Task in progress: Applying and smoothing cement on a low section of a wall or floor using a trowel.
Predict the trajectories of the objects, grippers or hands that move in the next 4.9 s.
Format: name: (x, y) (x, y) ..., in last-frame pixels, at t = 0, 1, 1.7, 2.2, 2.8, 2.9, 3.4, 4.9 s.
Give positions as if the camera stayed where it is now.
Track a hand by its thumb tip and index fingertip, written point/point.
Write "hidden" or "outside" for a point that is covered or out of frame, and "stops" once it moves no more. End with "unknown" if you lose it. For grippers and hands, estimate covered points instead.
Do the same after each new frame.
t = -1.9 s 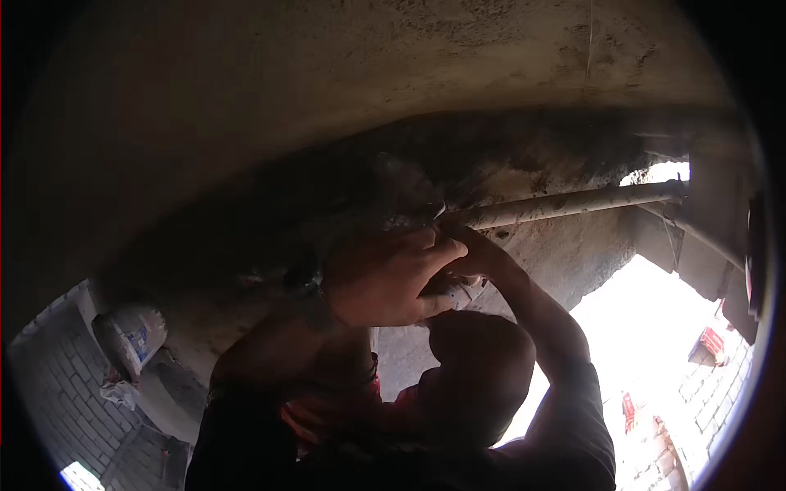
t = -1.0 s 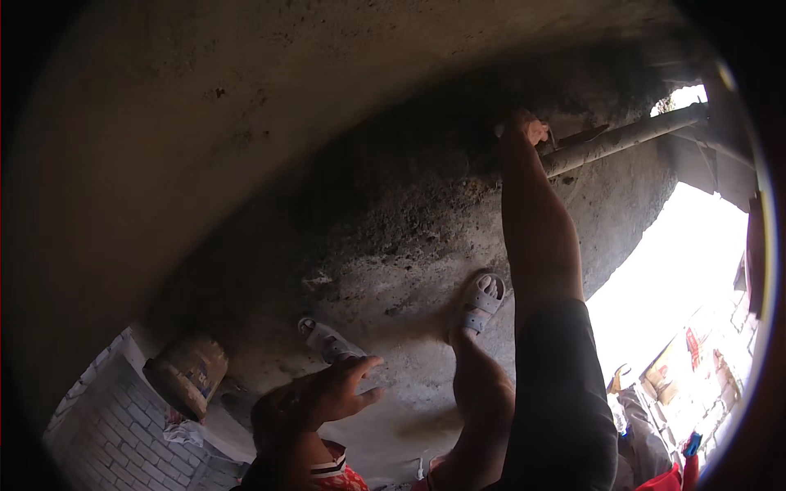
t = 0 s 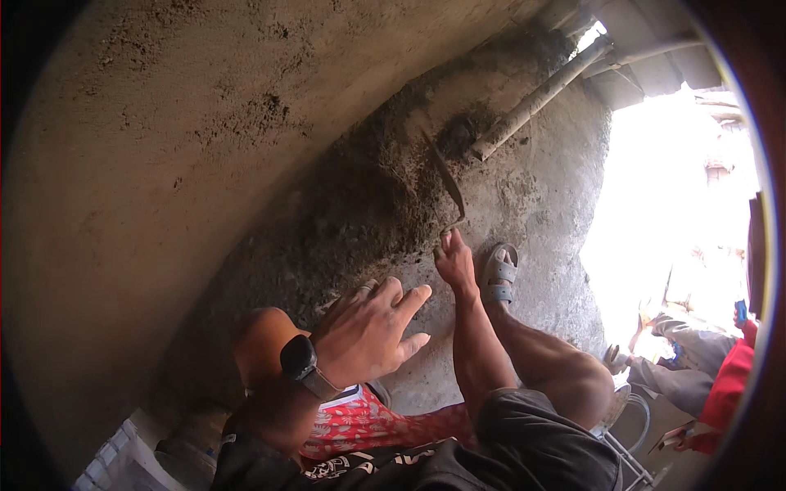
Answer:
metal masonry trowel: (450, 187) (457, 148) (513, 216) (438, 175) (463, 118) (476, 123) (453, 156) (499, 107)
left hand: (425, 336)/(426, 287) (399, 367)/(398, 313) (449, 357)/(463, 312) (442, 365)/(458, 317) (398, 370)/(399, 318) (396, 366)/(394, 312) (403, 352)/(404, 298) (412, 339)/(407, 289)
right hand: (444, 243)/(449, 236) (428, 208)/(433, 200) (489, 259)/(491, 258) (420, 233)/(428, 232) (396, 133)/(409, 123) (410, 129)/(422, 121) (423, 203)/(427, 206) (493, 147)/(496, 151)

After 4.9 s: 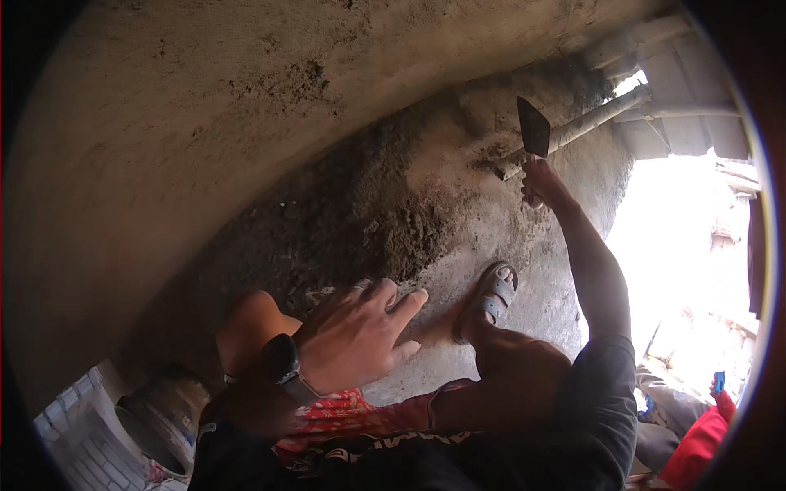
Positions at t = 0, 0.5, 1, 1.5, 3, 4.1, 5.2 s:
metal masonry trowel: (534, 133) (474, 138) (458, 145) (505, 119) (304, 258) (426, 183) (354, 198)
left hand: (411, 345)/(417, 293) (357, 372)/(331, 320) (296, 317)/(279, 255) (400, 416)/(401, 373) (300, 475)/(269, 451) (267, 468)/(241, 444) (282, 477)/(254, 451)
right hand: (520, 171)/(522, 175) (490, 186)/(494, 169) (450, 206)/(456, 199) (496, 165)/(504, 161) (340, 299)/(344, 288) (425, 241)/(427, 232) (353, 250)/(363, 236)

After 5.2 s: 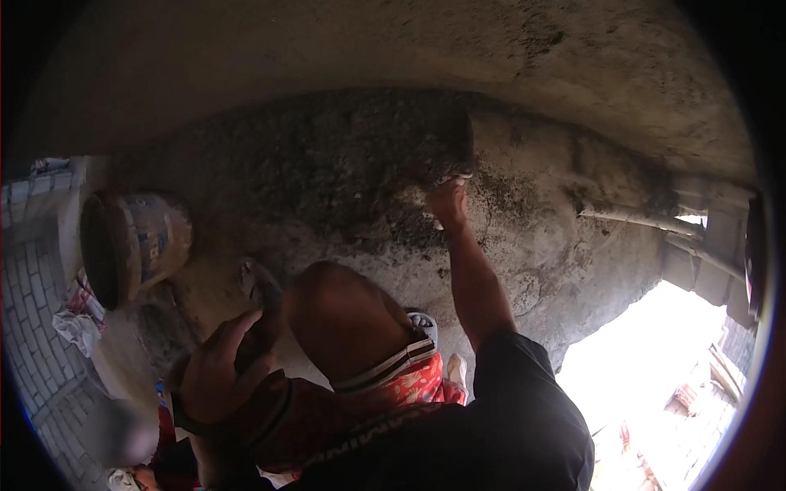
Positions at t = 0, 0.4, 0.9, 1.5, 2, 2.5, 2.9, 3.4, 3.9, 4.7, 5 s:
metal masonry trowel: (467, 147) (519, 164) (377, 149) (514, 269) (380, 196) (245, 181) (356, 166) (424, 270) (348, 191) (486, 221) (434, 169)
cement-stained white plastic bucket: (135, 243) (135, 243) (135, 243) (135, 243) (131, 227) (150, 194) (139, 200) (130, 200) (147, 198) (132, 206) (133, 206)
left hand: (270, 362)/(253, 312) (273, 359)/(258, 308) (279, 363)/(260, 316) (107, 310)/(117, 317) (98, 266)/(102, 263) (106, 186)/(96, 182) (83, 204)/(82, 196) (74, 216)/(78, 209) (95, 208)/(88, 204) (82, 240)/(79, 231) (81, 239)/(82, 231)
right hand: (438, 187)/(451, 182) (487, 205)/(498, 200) (359, 204)/(376, 194) (505, 299)/(501, 310) (397, 216)/(399, 225) (271, 219)/(263, 225) (390, 253)/(404, 241) (414, 308)/(418, 308) (346, 234)/(352, 229) (487, 254)/(477, 269) (437, 199)/(441, 208)

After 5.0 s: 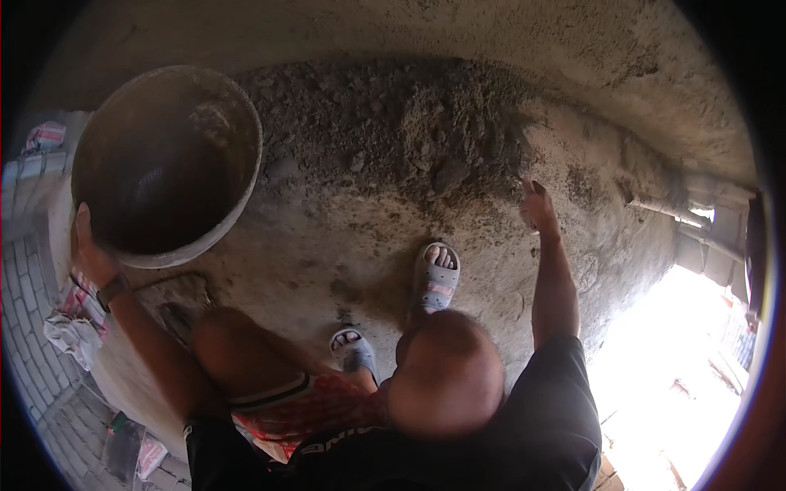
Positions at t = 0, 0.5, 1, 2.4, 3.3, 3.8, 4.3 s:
metal masonry trowel: (521, 152) (459, 141) (474, 159) (477, 146) (425, 121) (467, 111) (479, 120)
cement-stained white plastic bucket: (167, 166) (202, 164) (191, 175) (192, 176) (196, 164) (201, 166) (160, 178)
left hand: (83, 212)/(84, 202) (126, 183)/(108, 181) (107, 197)/(98, 188) (109, 205)/(98, 196) (120, 188)/(103, 187) (120, 190)/(108, 183) (84, 225)/(81, 223)
right hand: (526, 180)/(524, 189) (474, 172)/(469, 181) (479, 228)/(476, 234) (497, 203)/(489, 206) (439, 157)/(437, 166) (472, 169)/(471, 176) (459, 172)/(472, 158)

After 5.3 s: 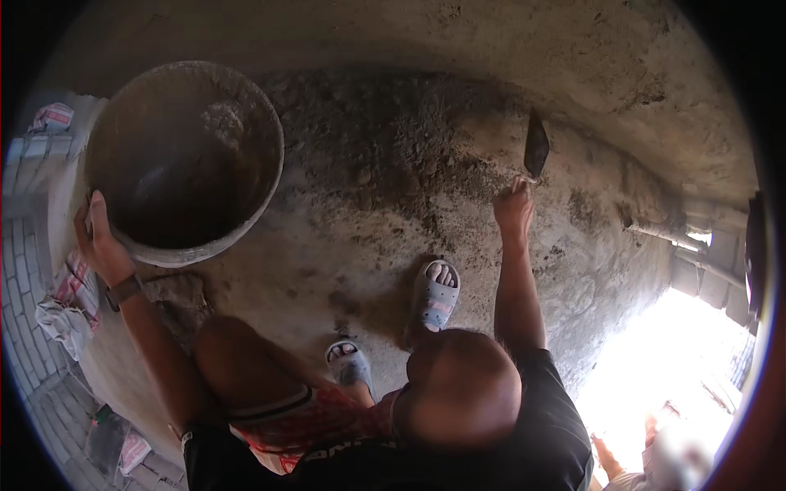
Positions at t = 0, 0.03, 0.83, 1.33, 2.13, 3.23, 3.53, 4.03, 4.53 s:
metal masonry trowel: (536, 149) (539, 151) (475, 134) (467, 137) (401, 157) (382, 262) (380, 181) (393, 139) (328, 88)
cement-stained white plastic bucket: (184, 163) (184, 162) (184, 164) (181, 165) (185, 167) (173, 176) (176, 174) (179, 178) (170, 179)
left hand: (92, 200)/(91, 198) (93, 198)/(93, 197) (95, 195)/(93, 194) (95, 198)/(91, 197) (107, 193)/(98, 185) (89, 206)/(86, 208) (95, 203)/(90, 205) (109, 191)/(96, 193) (89, 205)/(84, 202)
right hand: (492, 190)/(499, 186) (498, 187)/(507, 183) (458, 185)/(466, 173) (453, 190)/(462, 177) (405, 196)/(409, 200) (440, 275)/(442, 271) (421, 189)/(435, 194) (438, 144)/(448, 149) (400, 134)/(408, 136)

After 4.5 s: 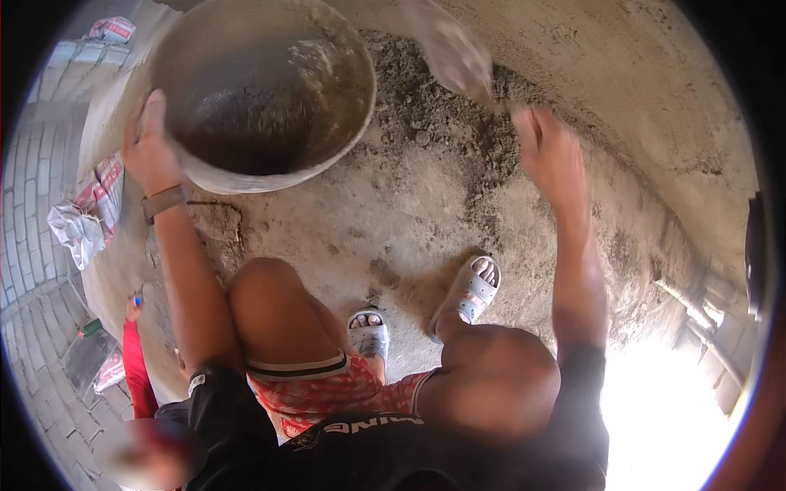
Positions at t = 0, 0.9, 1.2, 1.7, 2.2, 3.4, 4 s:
metal masonry trowel: (457, 59) (369, 224) (477, 157) (516, 164) (505, 131) (479, 121) (321, 48)
cement-stained white plastic bucket: (260, 93) (227, 104) (237, 97) (247, 90) (262, 91) (272, 85) (282, 86)
left hand: (160, 95)/(151, 93) (129, 145)/(133, 147) (133, 135)/(135, 135) (143, 116)/(141, 119) (169, 101)/(154, 108) (169, 101)/(156, 106) (201, 84)/(179, 93)
right hand: (514, 126)/(518, 131) (430, 237)/(431, 240) (513, 212)/(519, 215) (539, 201)/(548, 196) (555, 158)/(564, 154) (502, 142)/(511, 141) (443, 49)/(449, 30)

